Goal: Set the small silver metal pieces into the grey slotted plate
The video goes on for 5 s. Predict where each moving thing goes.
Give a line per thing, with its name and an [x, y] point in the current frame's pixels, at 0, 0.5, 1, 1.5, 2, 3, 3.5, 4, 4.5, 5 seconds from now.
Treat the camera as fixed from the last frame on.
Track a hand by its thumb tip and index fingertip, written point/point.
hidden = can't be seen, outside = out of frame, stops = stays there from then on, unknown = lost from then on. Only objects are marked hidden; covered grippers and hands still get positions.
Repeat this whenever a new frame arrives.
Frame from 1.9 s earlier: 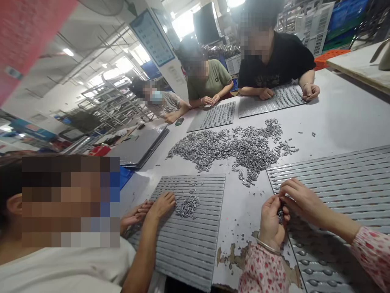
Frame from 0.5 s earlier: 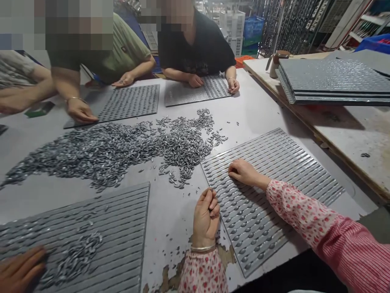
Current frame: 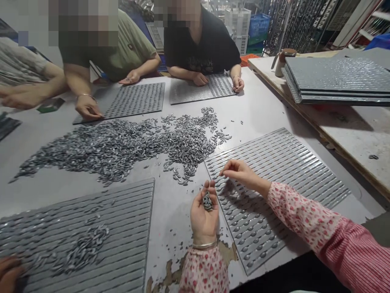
handful of small silver metal pieces: [207, 201] [205, 201] [213, 208] [202, 203] [204, 204] [208, 205] [212, 206] [204, 201] [209, 204] [207, 203]
left hand: [204, 192]/[206, 183] [205, 193]/[205, 188] [211, 189]/[214, 189] [200, 193]/[201, 188] [210, 189]/[210, 189] [204, 192]/[205, 189] [207, 188]/[209, 190] [202, 193]/[202, 190] [205, 192]/[205, 188] [208, 190]/[209, 192]
right hand: [222, 173]/[223, 173] [223, 172]/[225, 172] [213, 190]/[215, 189] [233, 167]/[231, 168] [225, 175]/[225, 176] [222, 169]/[223, 169] [210, 194]/[211, 191] [232, 161]/[230, 163] [232, 165]/[230, 165] [219, 182]/[219, 180]

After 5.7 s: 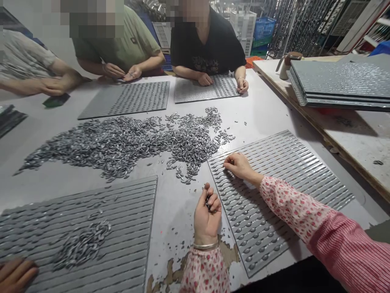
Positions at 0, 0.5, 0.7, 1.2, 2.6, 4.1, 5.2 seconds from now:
left hand: [206, 191]/[207, 186] [212, 189]/[213, 187] [214, 188]/[215, 190] [206, 191]/[208, 188] [207, 191]/[209, 187] [209, 190]/[210, 188] [205, 192]/[205, 187]
right hand: [225, 164]/[226, 165] [223, 168]/[225, 169] [217, 188]/[217, 186] [235, 159]/[233, 160] [224, 162]/[222, 162] [230, 158]/[231, 160] [220, 157]/[223, 160]

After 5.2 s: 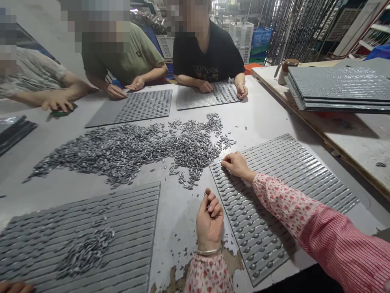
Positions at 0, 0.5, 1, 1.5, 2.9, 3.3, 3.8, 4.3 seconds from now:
handful of small silver metal pieces: [208, 206] [218, 205] [212, 204] [211, 205] [212, 206] [214, 206] [217, 205] [211, 206]
left hand: [207, 197]/[207, 192] [217, 193]/[221, 192] [209, 196]/[210, 190] [210, 196]/[210, 193] [207, 196]/[210, 189] [210, 196]/[212, 192] [212, 191]/[216, 192] [208, 196]/[210, 190]
right hand: [222, 162]/[225, 164] [217, 176]/[218, 179] [231, 157]/[231, 160] [229, 159]/[231, 160] [223, 158]/[225, 159] [222, 159]/[225, 159] [215, 195]/[214, 192] [230, 156]/[228, 156]

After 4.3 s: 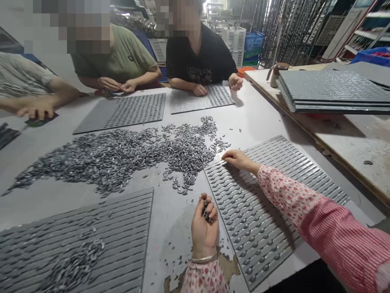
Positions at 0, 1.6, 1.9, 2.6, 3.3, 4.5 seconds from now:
handful of small silver metal pieces: [205, 212] hidden hidden outside outside [298, 289]
left hand: [203, 201]/[204, 195] [266, 252]/[265, 249] [280, 275]/[280, 269] [300, 289]/[295, 283] [297, 266]/[295, 264] [292, 263]/[290, 253]
right hand: [225, 159]/[223, 159] [278, 258]/[274, 258] [300, 290]/[290, 282] [290, 241]/[293, 243] [313, 273]/[307, 269] [295, 235]/[294, 238]

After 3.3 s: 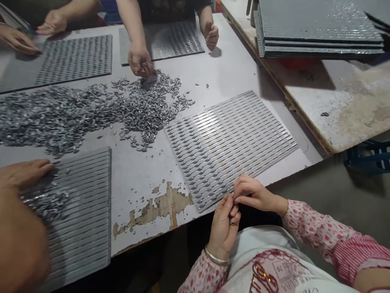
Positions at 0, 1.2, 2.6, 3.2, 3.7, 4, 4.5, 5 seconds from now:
handful of small silver metal pieces: [231, 219] [230, 211] [227, 211] [229, 214] [227, 214] stops
left hand: [232, 197]/[233, 197] [229, 196]/[232, 191] [228, 196]/[230, 196] [229, 196]/[232, 196] [225, 195]/[228, 195] [224, 193]/[228, 193] [225, 194]/[225, 191] [224, 190]/[224, 188]
right hand: [237, 200]/[237, 198] [233, 177]/[236, 180] [232, 168]/[235, 170] [229, 171]/[229, 173] [227, 181]/[229, 181] [227, 198]/[229, 196] [227, 168]/[231, 169] [226, 190]/[226, 189]

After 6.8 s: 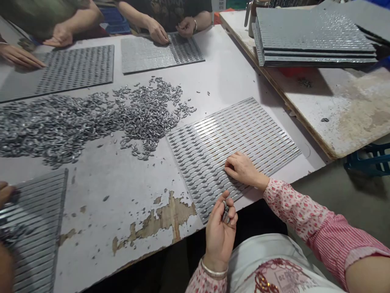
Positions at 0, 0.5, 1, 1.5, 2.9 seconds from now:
left hand: [224, 201]/[226, 195] [224, 199]/[223, 196] [223, 200]/[224, 198] [221, 197]/[222, 194] [219, 194]/[220, 191]
right hand: [226, 168]/[228, 169] [229, 203]/[226, 199] [223, 164]/[222, 165] [222, 182]/[221, 180] [223, 197]/[223, 195]

